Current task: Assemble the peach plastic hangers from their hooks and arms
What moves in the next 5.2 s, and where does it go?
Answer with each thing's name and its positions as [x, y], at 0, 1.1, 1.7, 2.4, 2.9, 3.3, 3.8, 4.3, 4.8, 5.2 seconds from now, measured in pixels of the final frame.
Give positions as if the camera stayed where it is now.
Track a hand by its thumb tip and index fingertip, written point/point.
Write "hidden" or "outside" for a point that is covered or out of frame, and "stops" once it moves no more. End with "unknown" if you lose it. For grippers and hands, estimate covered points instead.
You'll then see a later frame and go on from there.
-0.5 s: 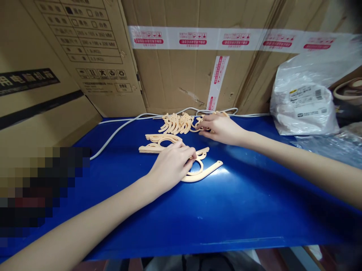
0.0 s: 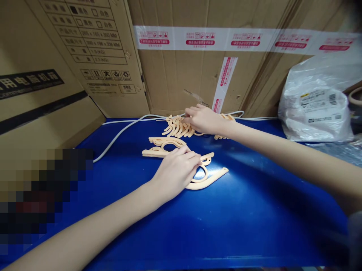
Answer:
peach plastic hanger body: [199, 174] [198, 175] [197, 176] [196, 173] [196, 176] [199, 176] [200, 175] [206, 170] [210, 167] [211, 169]
small curved peach hanger arm: hidden [165, 120] [159, 111] [208, 135] [215, 164] [221, 173] [229, 156] [229, 165] [230, 167] [231, 168]
left hand: [200, 164]/[200, 166] [196, 164]/[198, 166] [198, 163]/[199, 167] [195, 164]/[197, 169] [209, 168]/[201, 169] [214, 172]/[205, 173] [218, 187]/[212, 175] [214, 176]/[209, 178] [215, 177]/[219, 169] [213, 179]/[220, 165]
right hand: [189, 122]/[185, 123] [164, 121]/[165, 119] [159, 109]/[160, 109] [216, 132]/[211, 132] [221, 156]/[216, 160] [217, 181]/[217, 173] [228, 158]/[234, 163] [227, 163]/[231, 175] [225, 171]/[232, 179] [225, 172]/[234, 175]

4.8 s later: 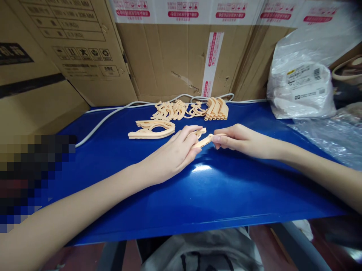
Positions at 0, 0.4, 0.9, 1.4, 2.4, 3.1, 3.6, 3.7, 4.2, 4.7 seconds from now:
peach plastic hanger body: [196, 141] [197, 143] [198, 146] [197, 148] [189, 154] [188, 147] [189, 150] [189, 151] [188, 151] [193, 156]
small curved peach hanger arm: [217, 140] [218, 142] [218, 144] [221, 146] [237, 165] [210, 149] [209, 158] [209, 159] [205, 153] [207, 150]
left hand: [200, 149]/[206, 143] [199, 151]/[207, 139] [200, 153]/[209, 147] [200, 156]/[206, 152] [199, 155]/[202, 148] [196, 147]/[198, 137] [195, 148]/[198, 138] [195, 149]/[199, 139] [196, 154]/[199, 141] [184, 145]/[199, 142]
right hand: [210, 140]/[219, 152] [211, 143]/[221, 149] [212, 147]/[216, 147] [211, 151]/[217, 151] [220, 187]/[227, 165] [211, 163]/[207, 151] [209, 173]/[205, 162] [210, 173]/[204, 162] [205, 164]/[204, 154] [212, 158]/[204, 151]

